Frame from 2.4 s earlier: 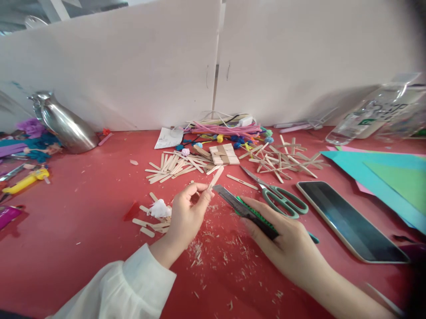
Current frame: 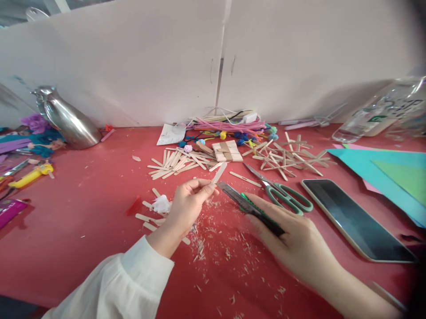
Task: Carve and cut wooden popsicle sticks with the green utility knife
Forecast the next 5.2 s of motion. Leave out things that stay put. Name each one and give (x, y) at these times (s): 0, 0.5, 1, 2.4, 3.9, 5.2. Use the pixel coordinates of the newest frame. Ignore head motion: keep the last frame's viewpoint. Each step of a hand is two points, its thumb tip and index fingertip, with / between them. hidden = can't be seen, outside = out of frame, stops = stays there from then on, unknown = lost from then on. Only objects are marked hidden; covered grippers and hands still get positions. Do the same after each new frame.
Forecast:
green utility knife: (254, 211) (253, 211) (265, 203) (277, 195) (255, 208) (261, 202)
wooden popsicle stick: (218, 176) (220, 178) (221, 177) (241, 206) (245, 217) (239, 207)
left hand: (215, 185)/(217, 189) (214, 187)/(217, 193) (218, 189)/(220, 191) (238, 212)/(242, 214) (251, 231)/(258, 225) (240, 215)/(248, 210)
right hand: (252, 218)/(244, 200) (251, 219)/(241, 201) (259, 205)/(254, 202) (256, 197)/(268, 201) (254, 215)/(248, 202) (247, 206)/(249, 197)

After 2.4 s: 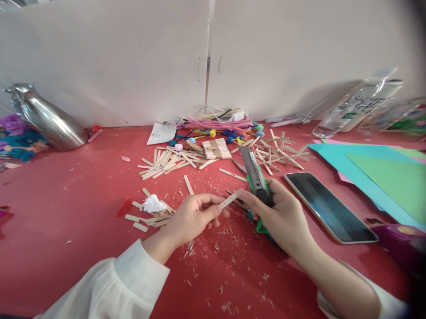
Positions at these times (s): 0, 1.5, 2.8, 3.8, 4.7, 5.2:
green utility knife: (260, 190) (241, 203) (245, 197) (239, 206) (237, 208) (240, 211)
wooden popsicle stick: (228, 201) (231, 212) (225, 203) (207, 175) (208, 176) (210, 180)
left hand: (224, 207)/(229, 209) (236, 225)/(243, 219) (227, 210)/(234, 205) (201, 184)/(202, 189) stops
right hand: (241, 192)/(252, 195) (240, 210)/(234, 198) (233, 202)/(235, 193) (237, 211)/(231, 197) (230, 210)/(225, 210) (231, 213)/(222, 207)

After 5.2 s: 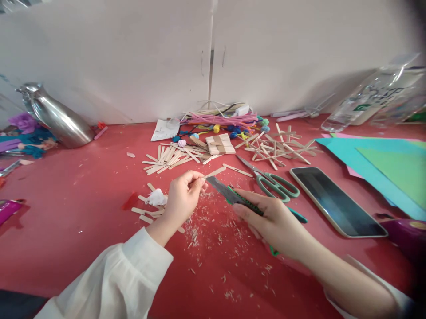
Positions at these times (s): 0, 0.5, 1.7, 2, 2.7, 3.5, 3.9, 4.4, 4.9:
green utility knife: (244, 204) (257, 185) (245, 194) (246, 197) (238, 208) (226, 212) (227, 212) (228, 216) (238, 221)
wooden popsicle stick: (213, 174) (222, 179) (224, 218) (208, 194) (206, 189) (210, 196) stops
left hand: (203, 180)/(205, 183) (215, 184)/(216, 186) (227, 204)/(226, 202) (202, 178)/(199, 185) (201, 183)/(198, 183) (198, 197)/(203, 199) stops
right hand: (234, 206)/(225, 201) (246, 189)/(254, 195) (235, 198)/(233, 191) (242, 203)/(235, 187) (248, 214)/(231, 195) (248, 226)/(227, 205) (252, 229)/(228, 205) (241, 227)/(227, 205) (238, 221)/(229, 204)

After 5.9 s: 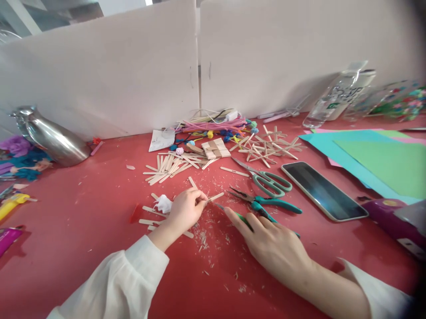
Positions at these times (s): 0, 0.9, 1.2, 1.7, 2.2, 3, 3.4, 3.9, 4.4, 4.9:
green utility knife: (244, 222) (243, 218) (234, 216) (240, 221) (242, 218) (242, 215) (244, 211) (242, 217) (240, 210) (244, 213)
wooden popsicle stick: (213, 198) (214, 197) (214, 197) (214, 197) (214, 194) (212, 185) (209, 182) (211, 186) (209, 182) (208, 181)
left hand: (205, 201)/(207, 204) (203, 202)/(206, 204) (204, 201)/(207, 203) (204, 201)/(207, 205) (204, 199)/(206, 201) (209, 195)/(208, 200) (210, 192)/(208, 198) stops
right hand: (257, 229)/(229, 210) (239, 218)/(225, 204) (245, 223)/(230, 205) (239, 220)/(228, 205) (238, 218)/(226, 203) (245, 216)/(232, 196) (249, 214)/(234, 194) (245, 220)/(232, 199) (239, 215)/(231, 198) (247, 215)/(233, 196)

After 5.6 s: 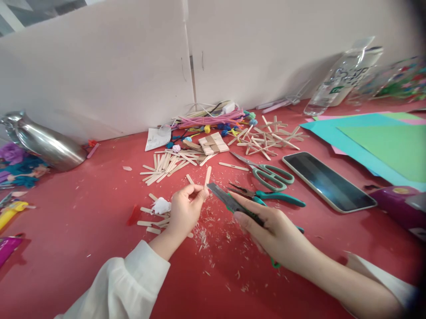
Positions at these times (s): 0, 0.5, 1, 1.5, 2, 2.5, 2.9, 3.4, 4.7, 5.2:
green utility knife: (240, 209) (243, 202) (242, 202) (241, 208) (243, 206) (242, 214) (239, 209) (240, 207) (237, 213) (240, 219)
wooden popsicle stick: (208, 179) (208, 179) (208, 180) (202, 178) (204, 179) (208, 182) (206, 179) (216, 197) (205, 197) (207, 197)
left hand: (208, 190)/(207, 196) (207, 191)/(207, 197) (206, 191)/(206, 197) (203, 189)/(204, 195) (207, 193)/(207, 193) (207, 195)/(208, 199) (209, 193)/(208, 196) (227, 208)/(225, 202) (204, 190)/(202, 203) (206, 191)/(208, 203)
right hand: (239, 213)/(228, 195) (246, 207)/(234, 187) (245, 210)/(232, 189) (244, 213)/(230, 191) (245, 211)/(231, 191) (247, 216)/(231, 195) (238, 211)/(228, 193) (230, 214)/(236, 209) (250, 220)/(229, 202) (249, 224)/(229, 202)

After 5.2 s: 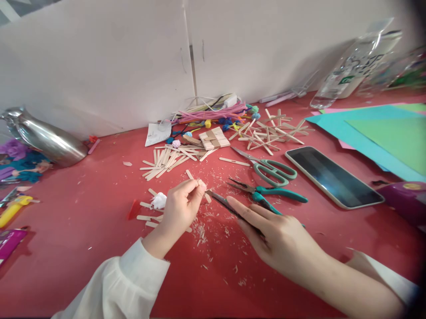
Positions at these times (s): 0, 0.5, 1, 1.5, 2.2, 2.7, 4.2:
wooden popsicle stick: (205, 192) (204, 192) (205, 193) (204, 192) (204, 192) (206, 193) (209, 180)
left hand: (205, 186)/(206, 199) (203, 185)/(204, 196) (203, 187)/(206, 196) (203, 186)/(204, 195) (203, 184)/(202, 196) (203, 185)/(202, 198) (211, 194)/(212, 186)

